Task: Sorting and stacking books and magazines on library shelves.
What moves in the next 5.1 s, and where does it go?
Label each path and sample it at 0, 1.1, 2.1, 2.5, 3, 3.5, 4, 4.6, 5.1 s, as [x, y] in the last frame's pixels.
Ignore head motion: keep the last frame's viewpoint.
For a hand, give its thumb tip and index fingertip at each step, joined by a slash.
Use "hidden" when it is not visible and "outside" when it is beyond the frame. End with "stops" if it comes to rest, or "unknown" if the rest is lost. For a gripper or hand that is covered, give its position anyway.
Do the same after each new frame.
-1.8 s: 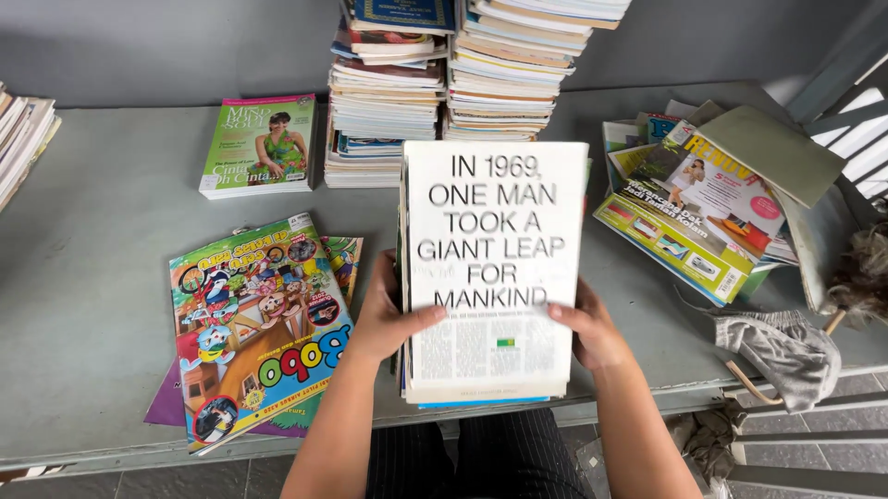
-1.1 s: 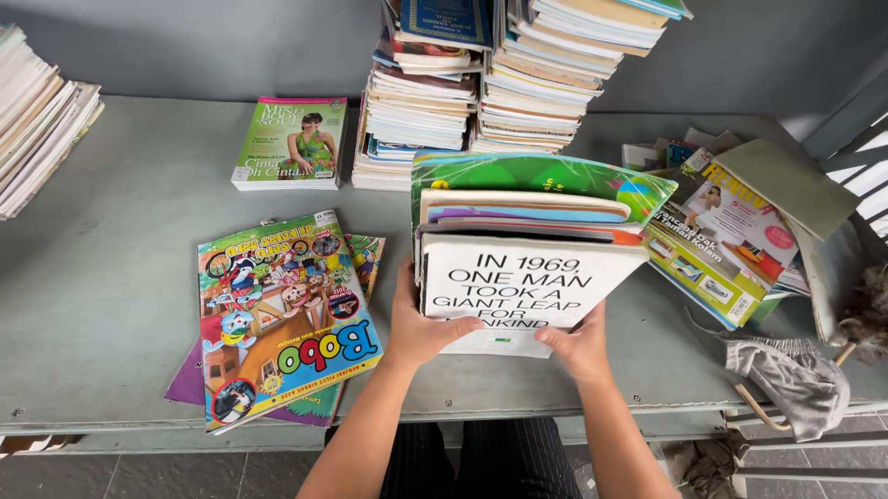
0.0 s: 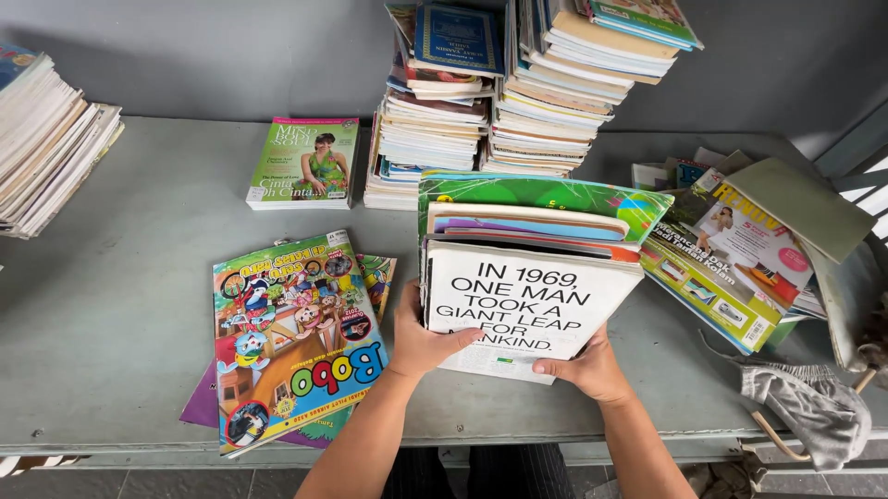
magazine stack with white "In 1969" cover: [524, 298] [529, 279] [539, 287] [602, 408] hidden hidden hidden hidden outside
left hand: [481, 334]/[440, 291] [488, 334]/[438, 293] [501, 347]/[435, 304] [524, 467]/[418, 385] outside unknown
right hand: [530, 372]/[563, 308] [538, 356]/[558, 309] [535, 381]/[566, 333] outside/[639, 437] outside unknown

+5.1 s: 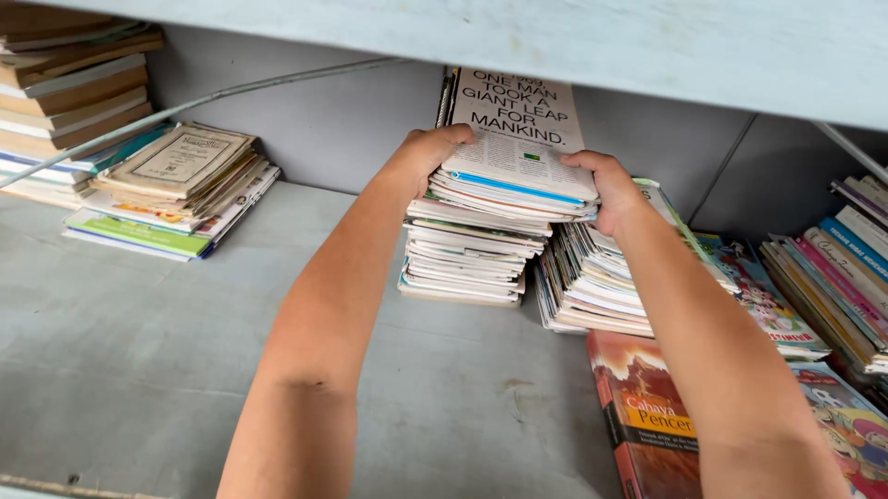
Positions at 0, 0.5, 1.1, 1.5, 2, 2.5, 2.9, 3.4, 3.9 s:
magazine stack with white "In 1969" cover: [511, 141] [503, 155] [495, 179] [498, 144] [481, 136] [479, 139] [489, 165] [489, 165] hidden
left hand: [477, 144]/[457, 148] [464, 135]/[459, 141] [455, 143]/[449, 145] [447, 144]/[438, 141] [447, 136]/[432, 145] [445, 134]/[430, 142] [456, 130]/[438, 119] [568, 414]/[543, 349] outside
right hand: [567, 158]/[561, 164] [549, 148]/[550, 159] [550, 155]/[549, 172] [545, 143]/[560, 143] [514, 157]/[514, 152] [511, 154]/[510, 151] [516, 168]/[526, 143] [692, 415]/[685, 359] outside

